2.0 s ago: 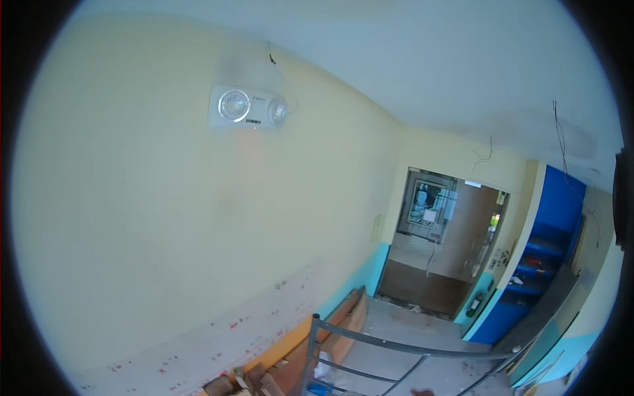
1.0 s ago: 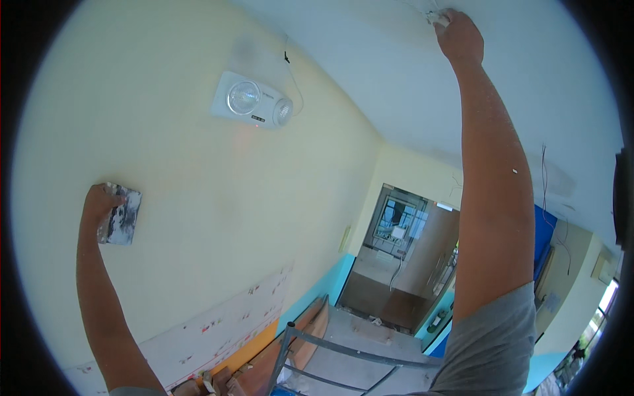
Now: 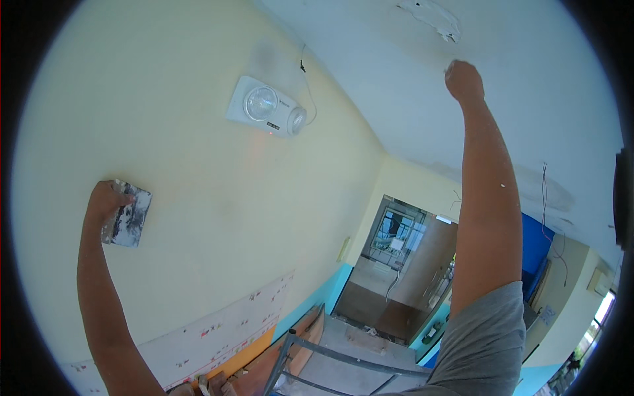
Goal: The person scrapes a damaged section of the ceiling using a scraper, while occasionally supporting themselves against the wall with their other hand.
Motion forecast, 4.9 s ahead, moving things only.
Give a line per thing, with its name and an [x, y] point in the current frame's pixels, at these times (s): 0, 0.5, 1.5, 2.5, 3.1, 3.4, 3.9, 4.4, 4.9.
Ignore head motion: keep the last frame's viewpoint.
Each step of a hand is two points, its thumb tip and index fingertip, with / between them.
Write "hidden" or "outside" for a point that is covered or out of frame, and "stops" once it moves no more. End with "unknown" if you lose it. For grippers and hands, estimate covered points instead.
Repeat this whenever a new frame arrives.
plaster-stained metal scraper: [129, 215] [132, 214] [131, 215] [288, 379] [405, 160] [423, 18] [408, 5] [416, 6] [411, 9]
left hand: [131, 203]/[126, 180] [131, 202]/[126, 183] [133, 202]/[125, 186] [280, 361]/[278, 362] [161, 185]/[141, 158] [129, 179]/[116, 144] stops
right hand: [449, 69]/[455, 71] [447, 30]/[439, 41] [408, 67]/[408, 72] outside/[297, 385] [401, 159]/[413, 160] [429, 27]/[441, 26] [430, 4]/outside [429, 6]/[436, 3] [422, 6]/[428, 4]

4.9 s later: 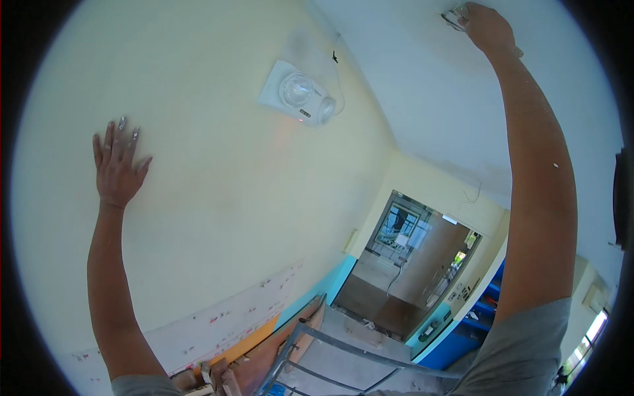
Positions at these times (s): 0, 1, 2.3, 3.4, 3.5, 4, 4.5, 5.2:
plaster-stained metal scraper: [456, 17] [451, 14] [452, 13] [433, 245] [422, 307] hidden hidden hidden
left hand: [143, 155]/[135, 124] [141, 153]/[134, 126] [141, 155]/[137, 133] [181, 122]/[170, 102] [260, 85]/[257, 61] [422, 15]/outside [420, 1]/outside [422, 13]/[414, 5]
right hand: [466, 17]/[471, 16] [465, 14]/[464, 11] [461, 16]/[461, 10] [443, 247]/[447, 245] [423, 297]/[426, 296] [372, 388]/[374, 386] [370, 392]/[370, 391] [366, 392]/[366, 392]

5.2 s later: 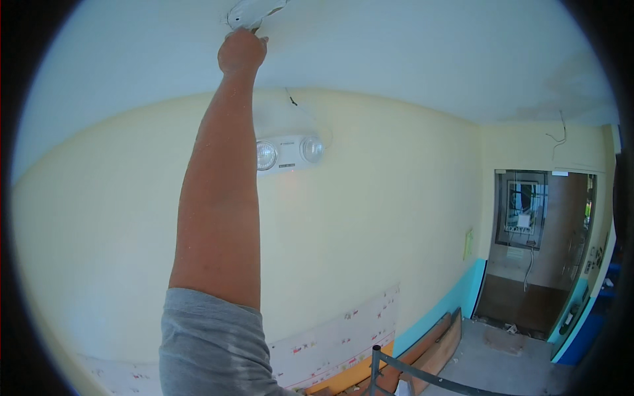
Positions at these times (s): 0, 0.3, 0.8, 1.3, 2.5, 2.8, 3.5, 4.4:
plaster-stained metal scraper: hidden hidden hidden hidden hidden outside [317, 23] outside
left hand: [252, 38]/[248, 37] [255, 38]/[253, 36] [306, 185]/[299, 184] outside outside [253, 340]/[242, 326] [199, 230]/[183, 215] [197, 230]/[183, 217]

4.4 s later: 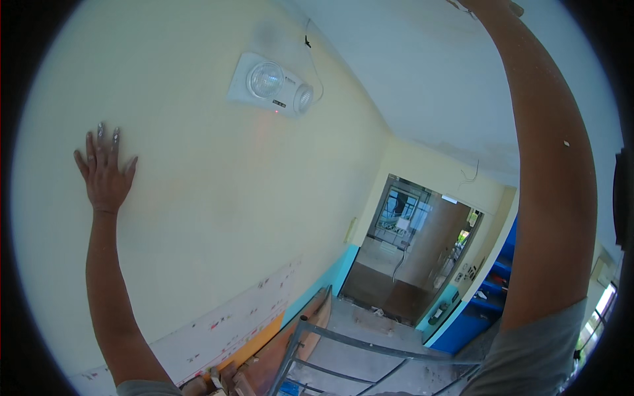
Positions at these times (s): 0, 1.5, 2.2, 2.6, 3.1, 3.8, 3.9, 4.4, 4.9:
plaster-stained metal scraper: [463, 7] outside outside outside [468, 181] hidden hidden hidden hidden
right hand: outside outside outside outside [467, 181]/[473, 179] [376, 395]/[382, 392] [375, 395]/[381, 393] stops

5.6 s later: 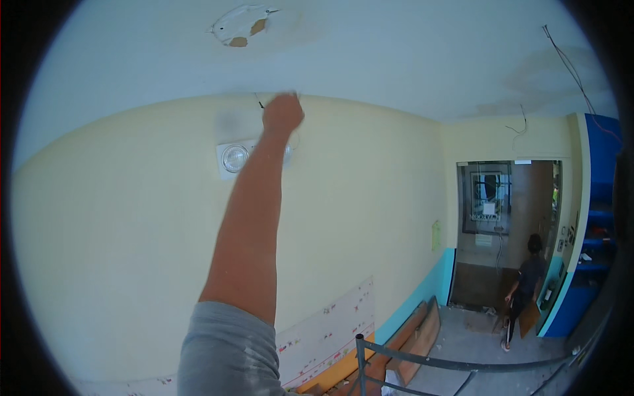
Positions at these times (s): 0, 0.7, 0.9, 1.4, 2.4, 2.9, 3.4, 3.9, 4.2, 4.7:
plaster-stained metal scraper: hidden hidden hidden hidden hidden hidden hidden hidden [476, 326] [371, 38]
white and brown paint flake: hidden hidden hidden hidden [274, 14] [282, 21] [261, 40] [273, 161] hidden hidden
left hand: [293, 104]/[291, 104] [272, 22]/[260, 27] [273, 23]/[266, 26] [323, 140]/[322, 140] [290, 16]/[289, 24] [285, 28]/[283, 38] [270, 49]/[274, 57] [250, 109]/[244, 110] [225, 184]/[216, 172] [197, 251]/[182, 217]
right hand: outside outside outside outside outside outside outside outside [471, 336]/[480, 334] [374, 38]/[389, 31]

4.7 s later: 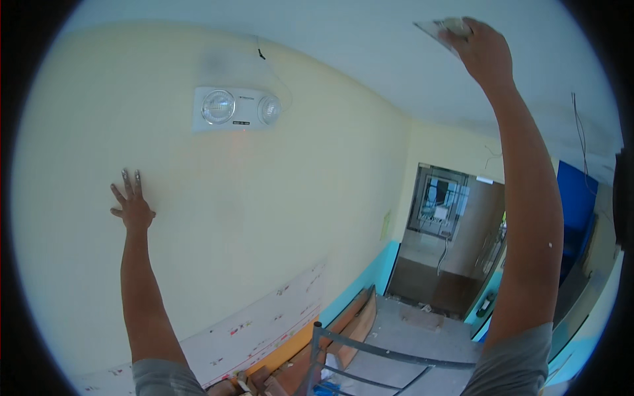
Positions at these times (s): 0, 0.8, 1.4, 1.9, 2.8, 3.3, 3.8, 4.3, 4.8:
plaster-stained metal scraper: [442, 32] outside outside outside outside outside outside outside outside
left hand: [150, 216]/[137, 172] [149, 216]/[138, 173] [151, 213]/[138, 173] [155, 210]/[140, 174] [146, 202]/[141, 176] stops
right hand: [448, 34]/[460, 35] outside outside outside outside outside outside outside [335, 1]/outside

